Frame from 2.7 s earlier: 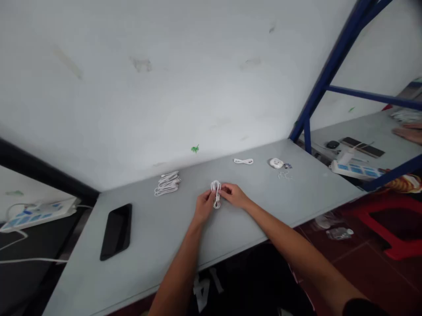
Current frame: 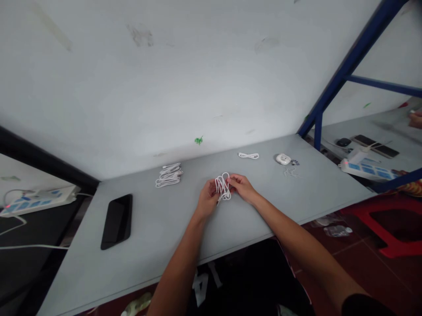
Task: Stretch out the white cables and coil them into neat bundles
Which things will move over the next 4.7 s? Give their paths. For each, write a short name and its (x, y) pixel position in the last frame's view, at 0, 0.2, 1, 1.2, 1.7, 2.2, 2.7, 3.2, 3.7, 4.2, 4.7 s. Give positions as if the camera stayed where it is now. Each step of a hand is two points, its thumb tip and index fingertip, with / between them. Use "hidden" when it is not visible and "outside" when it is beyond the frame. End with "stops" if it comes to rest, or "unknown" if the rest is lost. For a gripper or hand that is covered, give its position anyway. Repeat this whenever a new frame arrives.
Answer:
white cable: (223, 187) (224, 188) (215, 188) (210, 194) (211, 193) (215, 192) (213, 194) (216, 196) (216, 197) (224, 196) (226, 192)
right hand: (226, 179)/(226, 183) (227, 179)/(226, 181) (253, 177)/(250, 179) (268, 179)/(267, 180) (280, 179)/(279, 180) (248, 182)/(247, 183) (218, 196)/(221, 191) (225, 198)/(223, 198) (225, 205)/(221, 206) (220, 205)/(216, 194) (221, 196)/(218, 191)

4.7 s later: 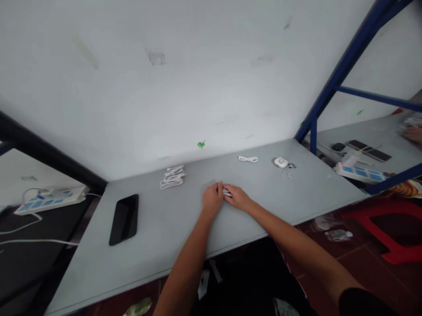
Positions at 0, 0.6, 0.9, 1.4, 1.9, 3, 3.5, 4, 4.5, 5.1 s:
white cable: (226, 192) (229, 195) (228, 204) (221, 188) (221, 186) (224, 184) (226, 186) (224, 188) (219, 192) (219, 188)
thin white twist tie: hidden hidden hidden hidden (293, 175) (224, 187) hidden hidden hidden hidden
left hand: (220, 183)/(221, 192) (230, 188)/(227, 203) (234, 193)/(232, 207) (224, 185)/(222, 193) (223, 185)/(224, 193) (222, 188)/(221, 187) (224, 190)/(222, 187) (220, 188)/(221, 194) (219, 187)/(215, 197) (219, 182)/(217, 192)
right hand: (222, 196)/(219, 191) (231, 176)/(232, 193) (231, 180)/(232, 196) (278, 171)/(281, 173) (290, 173)/(289, 176) (223, 187)/(227, 193) (226, 187)/(228, 192) (225, 188)/(226, 193) (223, 196)/(220, 196) (221, 193)/(217, 194)

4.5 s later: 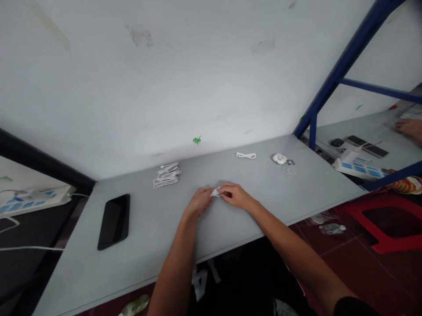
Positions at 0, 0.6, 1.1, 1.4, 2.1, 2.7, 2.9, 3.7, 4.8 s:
white cable: (216, 191) (216, 186) (217, 184) (217, 183) (218, 183) (222, 182) (222, 182) (219, 185) (217, 184)
left hand: (216, 186)/(211, 196) (215, 181)/(213, 191) (215, 180)/(218, 190) (214, 181)/(217, 188) (219, 184)/(219, 189) (220, 186)/(222, 189) (222, 187)/(223, 190) (222, 182)/(220, 189) (220, 182)/(218, 189)
right hand: (220, 195)/(217, 195) (218, 192)/(214, 193) (217, 192)/(214, 193) (219, 188)/(219, 190) (220, 187)/(221, 188) (221, 183)/(222, 186) (222, 178)/(223, 187) (219, 187)/(220, 187) (221, 188)/(216, 189)

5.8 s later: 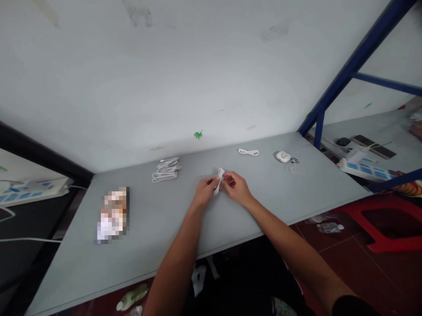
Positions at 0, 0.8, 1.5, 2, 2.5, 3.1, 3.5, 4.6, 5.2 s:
left hand: (222, 178)/(222, 183) (223, 180)/(224, 183) (222, 179)/(222, 183) (224, 180)/(224, 183) (222, 180)/(222, 184) (225, 183)/(225, 184) (223, 180)/(223, 183) (217, 184)/(216, 181) (203, 193)/(196, 180)
right hand: (222, 182)/(222, 178) (222, 184)/(222, 186) (222, 185)/(222, 181) (223, 183)/(224, 185) (223, 182)/(222, 182) (223, 184)/(225, 186) (223, 184)/(223, 182) (225, 180)/(226, 181) (239, 188)/(241, 169)

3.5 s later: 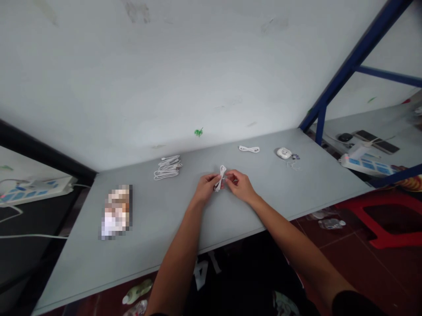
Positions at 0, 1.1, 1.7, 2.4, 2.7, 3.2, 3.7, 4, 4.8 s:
left hand: (223, 176)/(224, 179) (218, 181)/(217, 178) (204, 190)/(197, 177) (204, 195)/(196, 180) (203, 194)/(196, 180) unknown
right hand: (224, 181)/(224, 179) (226, 177)/(227, 178) (240, 185)/(242, 166) (242, 189)/(243, 171) (240, 189)/(242, 170) (241, 190)/(243, 171) (240, 189)/(242, 171) (240, 189)/(241, 171) (243, 186)/(242, 171)

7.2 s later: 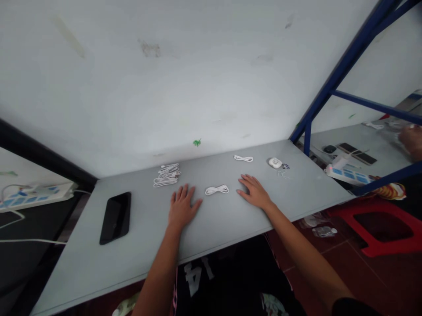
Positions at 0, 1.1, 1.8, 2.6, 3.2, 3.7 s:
white cable: (216, 190) (239, 167) (246, 160) stops
white cable: hidden hidden (167, 180) (193, 207) (215, 200) (215, 201)
left hand: (199, 200)/(194, 188) (198, 200)/(193, 188) (173, 189)/(167, 180) (190, 214)/(187, 212) (213, 211)/(215, 208) (215, 201)/(213, 201)
right hand: (238, 191)/(238, 180) (243, 173)/(244, 165) (250, 185)/(249, 182) (249, 185)/(248, 183) (217, 196)/(221, 204) (219, 199)/(216, 205)

